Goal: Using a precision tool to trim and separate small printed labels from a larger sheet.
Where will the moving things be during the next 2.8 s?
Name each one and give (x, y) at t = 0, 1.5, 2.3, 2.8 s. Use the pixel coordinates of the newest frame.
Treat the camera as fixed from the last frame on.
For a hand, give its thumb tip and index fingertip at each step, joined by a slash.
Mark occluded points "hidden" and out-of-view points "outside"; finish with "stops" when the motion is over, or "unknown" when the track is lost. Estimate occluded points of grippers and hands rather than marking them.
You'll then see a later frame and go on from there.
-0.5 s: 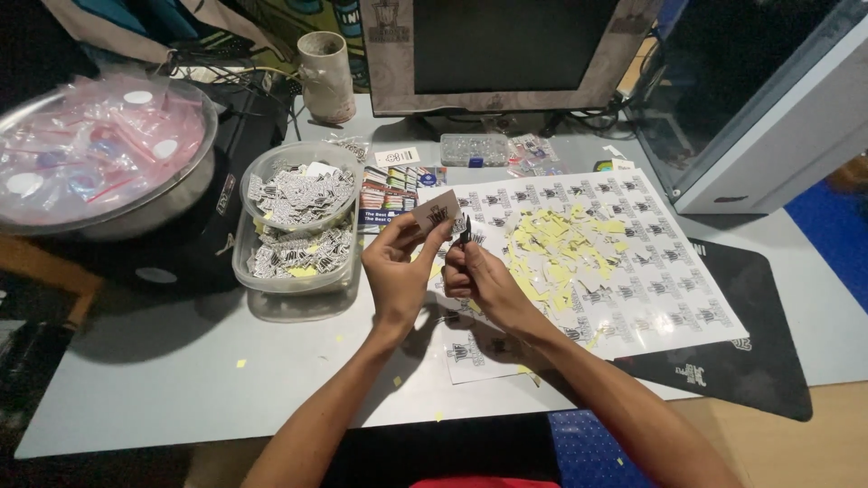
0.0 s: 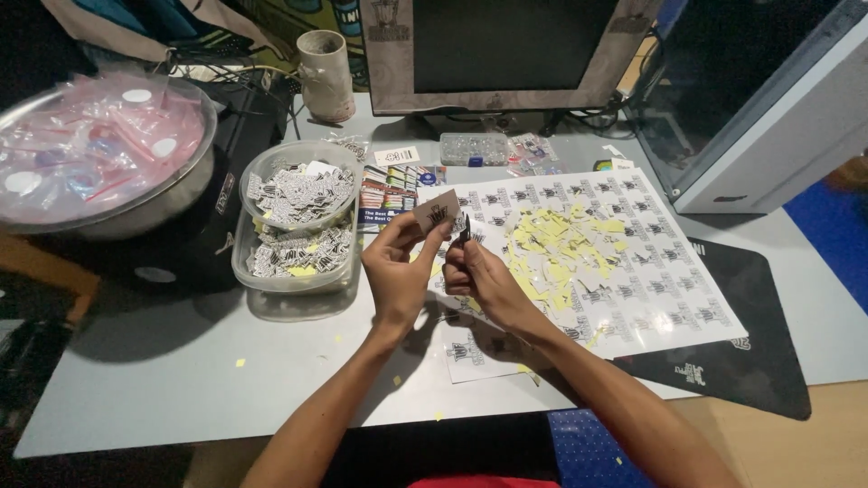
small printed label piece: (437, 213) (438, 212) (440, 201) (456, 203)
small black snips: (465, 232) (483, 222) (471, 225) (465, 236)
right hand: (468, 243)/(452, 271) (480, 234)/(460, 246) (476, 231)/(442, 230) (471, 243)/(441, 261)

